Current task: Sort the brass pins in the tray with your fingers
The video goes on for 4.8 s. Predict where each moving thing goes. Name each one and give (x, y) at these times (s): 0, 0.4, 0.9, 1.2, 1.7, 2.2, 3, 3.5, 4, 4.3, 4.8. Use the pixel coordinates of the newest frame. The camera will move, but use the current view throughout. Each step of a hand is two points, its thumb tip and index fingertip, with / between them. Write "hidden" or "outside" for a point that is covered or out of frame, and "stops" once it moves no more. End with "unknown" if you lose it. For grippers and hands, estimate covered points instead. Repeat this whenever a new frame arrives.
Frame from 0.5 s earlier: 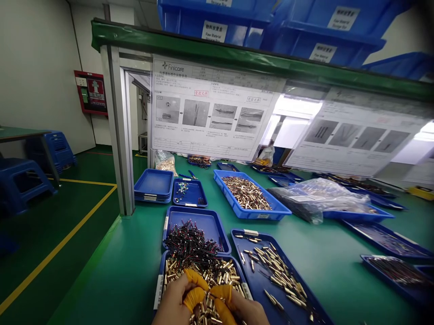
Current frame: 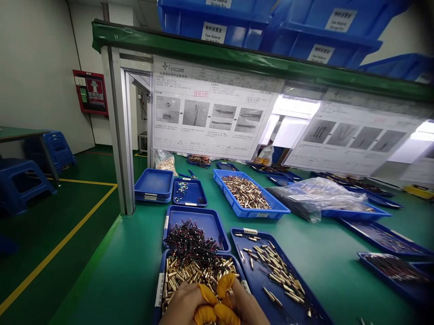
left hand: (202, 314)/(214, 318) (195, 306)/(211, 300) (202, 322)/(211, 314) (206, 322)/(215, 309) (194, 317)/(206, 314) (200, 303)/(206, 308) (199, 305)/(208, 298) (186, 314)/(204, 309) (196, 287)/(202, 287) (195, 289)/(204, 288) (201, 293)/(207, 294)

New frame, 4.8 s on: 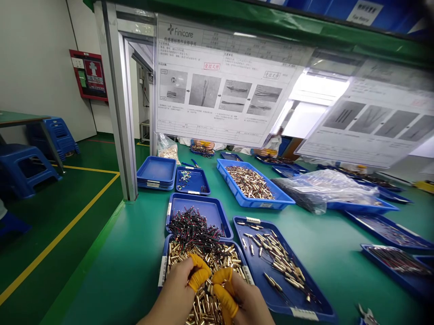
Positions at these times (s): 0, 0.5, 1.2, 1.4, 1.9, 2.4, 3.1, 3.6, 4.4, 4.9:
brass pin: (210, 281) (209, 279) (209, 294) hidden hidden hidden hidden hidden hidden hidden
left hand: (204, 276)/(209, 277) (207, 285)/(213, 285) (225, 292)/(216, 301) (218, 296)/(210, 296) (213, 316)/(210, 311) (204, 277)/(207, 276) (208, 283)/(209, 289) (206, 280)/(207, 282) (205, 273)/(208, 268) (202, 274)/(208, 270)
right hand: (213, 283)/(222, 297) (216, 282)/(218, 284) (202, 298)/(215, 285) (226, 274)/(234, 273) (222, 288)/(201, 278) (224, 281)/(221, 265) (213, 288)/(213, 289) (215, 284)/(213, 286) (218, 284)/(219, 295) unknown

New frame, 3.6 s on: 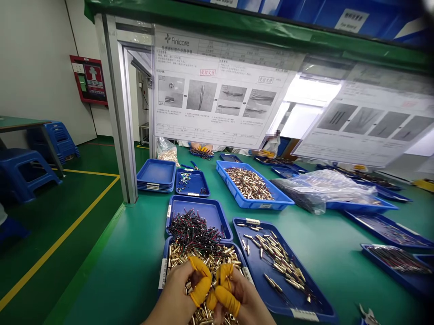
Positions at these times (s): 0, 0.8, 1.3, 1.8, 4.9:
brass pin: hidden hidden (209, 275) (218, 292) hidden
left hand: (206, 282)/(206, 284) (204, 275)/(207, 270) (201, 276)/(207, 272) (219, 296)/(215, 293) (212, 283)/(209, 280)
right hand: (214, 285)/(212, 287) (218, 286)/(219, 297) unknown

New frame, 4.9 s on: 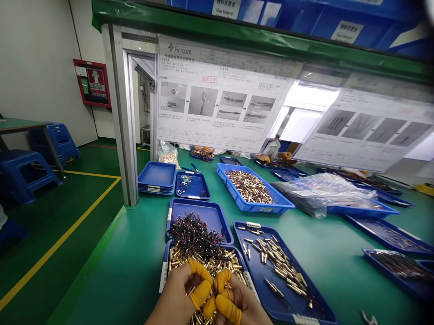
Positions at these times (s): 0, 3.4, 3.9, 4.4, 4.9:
left hand: (213, 287)/(210, 284) (212, 286)/(211, 279) (205, 298)/(211, 292) (221, 305)/(223, 298) (210, 303)/(216, 299)

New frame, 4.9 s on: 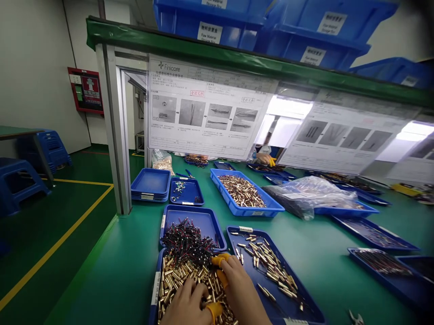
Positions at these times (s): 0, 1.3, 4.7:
left hand: (203, 313)/(210, 308) (201, 294)/(205, 300) (208, 306)/(210, 315)
right hand: (230, 279)/(212, 269) (203, 305)/(209, 298) (202, 312)/(203, 293)

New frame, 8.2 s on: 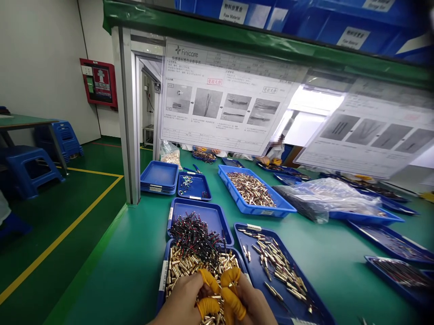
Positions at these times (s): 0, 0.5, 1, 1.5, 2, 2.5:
brass pin: hidden (206, 280) (212, 295) hidden hidden hidden
left hand: (208, 303)/(216, 300) (202, 285)/(208, 279) (204, 297)/(210, 299) (212, 302)/(215, 302) (210, 317)/(213, 314) (202, 298)/(213, 298)
right hand: (221, 288)/(220, 294) (229, 286)/(222, 286) (215, 295)/(219, 303) (220, 290)/(223, 280) (235, 286)/(228, 287) (230, 275)/(229, 266)

